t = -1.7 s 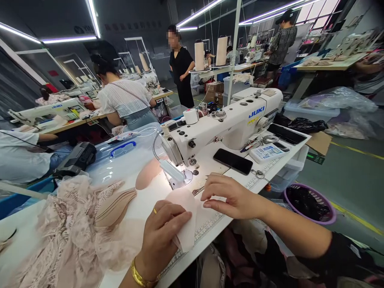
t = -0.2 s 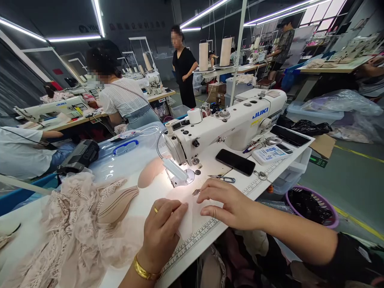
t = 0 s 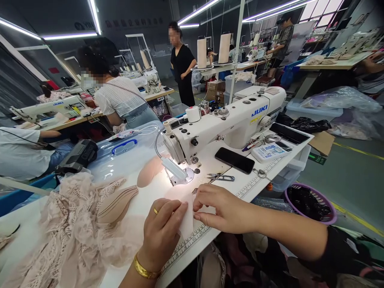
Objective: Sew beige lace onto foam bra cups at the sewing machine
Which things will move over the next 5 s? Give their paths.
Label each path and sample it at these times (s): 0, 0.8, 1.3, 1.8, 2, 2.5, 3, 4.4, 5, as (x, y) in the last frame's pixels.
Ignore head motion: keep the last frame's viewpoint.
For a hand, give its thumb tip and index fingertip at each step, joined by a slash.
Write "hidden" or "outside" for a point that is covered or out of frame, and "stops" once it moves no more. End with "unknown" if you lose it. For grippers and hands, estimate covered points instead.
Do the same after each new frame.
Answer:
beige foam bra cup with sheer mesh: (187, 211) (184, 209) (189, 219) (191, 217) (192, 217) (193, 220) (194, 220) (197, 230) (193, 236)
left hand: (177, 208)/(188, 205) (170, 205)/(179, 201) (180, 199)/(182, 206) (189, 203)/(191, 204) (190, 205)/(191, 206) (193, 208)/(191, 211) (193, 208)/(192, 209) (189, 201)/(187, 213) (193, 203)/(190, 214)
right hand: (197, 218)/(198, 215) (213, 230)/(212, 230) (190, 208)/(195, 203) (196, 186)/(200, 193) (203, 183)/(201, 182) (197, 199)/(199, 203) (201, 206)/(199, 200) (195, 208)/(194, 214) (199, 205)/(196, 214)

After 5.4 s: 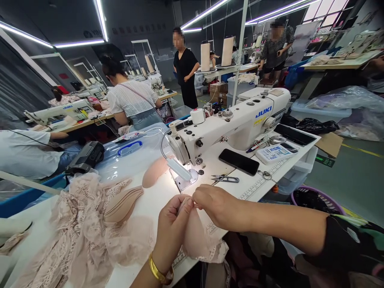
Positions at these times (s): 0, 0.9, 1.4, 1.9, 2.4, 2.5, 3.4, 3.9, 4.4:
beige foam bra cup with sheer mesh: (198, 234) (196, 226) (197, 228) (193, 225) (197, 225) (198, 217) (192, 203) (192, 186) (192, 187)
left hand: (193, 198)/(196, 205) (189, 200)/(187, 204) (189, 200)/(187, 204) (186, 198)/(183, 203) (188, 205)/(188, 203) (191, 216)/(195, 209) (176, 216)/(191, 209) (176, 197)/(190, 188) (181, 194)/(192, 189)
right hand: (205, 205)/(203, 211) (191, 205)/(192, 202) (192, 206)/(196, 205) (246, 242)/(244, 247) (193, 216)/(203, 209) (196, 199)/(204, 197) (199, 191)/(197, 195) (206, 177)/(194, 180) (206, 173)/(196, 177)

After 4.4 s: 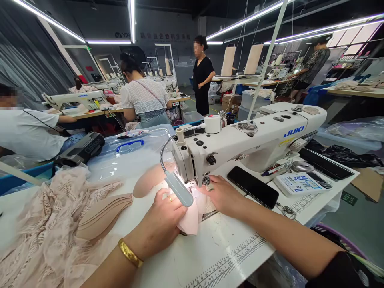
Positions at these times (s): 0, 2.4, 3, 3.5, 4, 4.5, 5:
right hand: (211, 193)/(198, 195) (198, 204)/(200, 205) (198, 203)/(198, 201) (200, 201)/(200, 199) (201, 196)/(204, 200) (203, 203)/(204, 210) (205, 198)/(204, 202)

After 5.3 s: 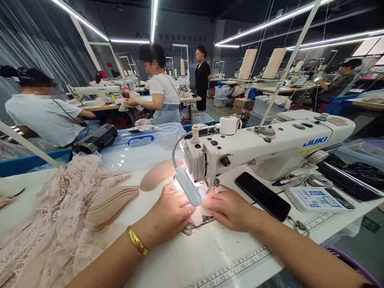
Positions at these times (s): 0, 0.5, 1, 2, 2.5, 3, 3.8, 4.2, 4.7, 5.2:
beige foam bra cup with sheer mesh: (197, 202) (195, 198) (195, 196) (170, 180) stops
sheer beige mesh piece: (105, 241) (105, 241) (105, 241) (104, 284) (143, 277) (154, 281) stops
beige patterned lace piece: (124, 102) (124, 102) (124, 102) (124, 102) (124, 102) (162, 143) hidden (224, 283) (228, 261) (226, 250)
left hand: (188, 212)/(194, 215) (195, 222)/(200, 223) (194, 207)/(194, 211) outside/(98, 263) (134, 237)/(141, 223) (165, 139)/(163, 139) (180, 224)/(175, 229) (193, 206)/(183, 216) (196, 208)/(192, 212) (193, 205)/(191, 208)
right hand: (213, 206)/(204, 208) (215, 216)/(216, 222) (210, 203)/(208, 209) (200, 230)/(199, 235) (168, 246)/(161, 231) (168, 226)/(164, 220) (182, 254)/(180, 211) (199, 213)/(203, 208) (202, 205)/(205, 207) (203, 199)/(207, 203)

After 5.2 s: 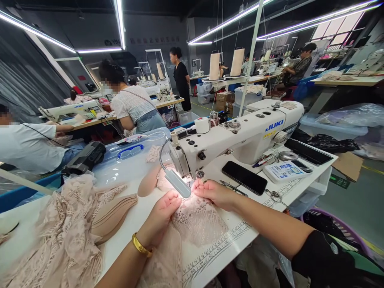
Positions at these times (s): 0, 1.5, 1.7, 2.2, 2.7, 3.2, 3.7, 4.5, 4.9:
beige patterned lace piece: (199, 217) (198, 220) (198, 220) (198, 217) (195, 217) (187, 221) (181, 233) (187, 226) (181, 226)
metal thread snips: (234, 188) (234, 188) (234, 188) (234, 188) (234, 188) (234, 188) (230, 191) (200, 198) (196, 219)
left hand: (185, 198)/(185, 201) (182, 197)/(183, 206) (184, 200)/(183, 207) (183, 204)/(180, 206) (182, 203)/(182, 206) (179, 201)/(180, 208) (184, 206)/(183, 211) (188, 202)/(185, 210) (185, 199)/(181, 208)
right hand: (192, 191)/(198, 194) (192, 199)/(193, 195) (191, 197)/(193, 194) (195, 194)/(199, 193) (195, 200)/(198, 196) (197, 219)/(200, 212) (226, 190)/(224, 189) (188, 208)/(197, 205) (190, 227)/(186, 222)

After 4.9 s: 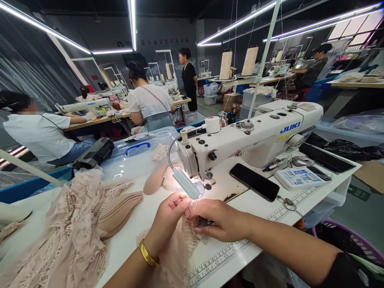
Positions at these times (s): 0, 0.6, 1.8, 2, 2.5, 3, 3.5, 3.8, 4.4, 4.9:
beige patterned lace piece: (190, 228) (201, 224) stops
metal thread snips: (202, 222) (209, 199) (201, 201) stops
left hand: (192, 199)/(188, 208) (200, 206)/(192, 203) (194, 200)/(186, 206) stops
right hand: (197, 230)/(193, 223) (197, 204)/(206, 206) (201, 204)/(201, 204) (201, 203)/(201, 203) (201, 204)/(200, 204) (202, 204)/(202, 206) (201, 205)/(201, 205) (201, 205)/(201, 204) (202, 204)/(202, 206) (203, 202)/(204, 207)

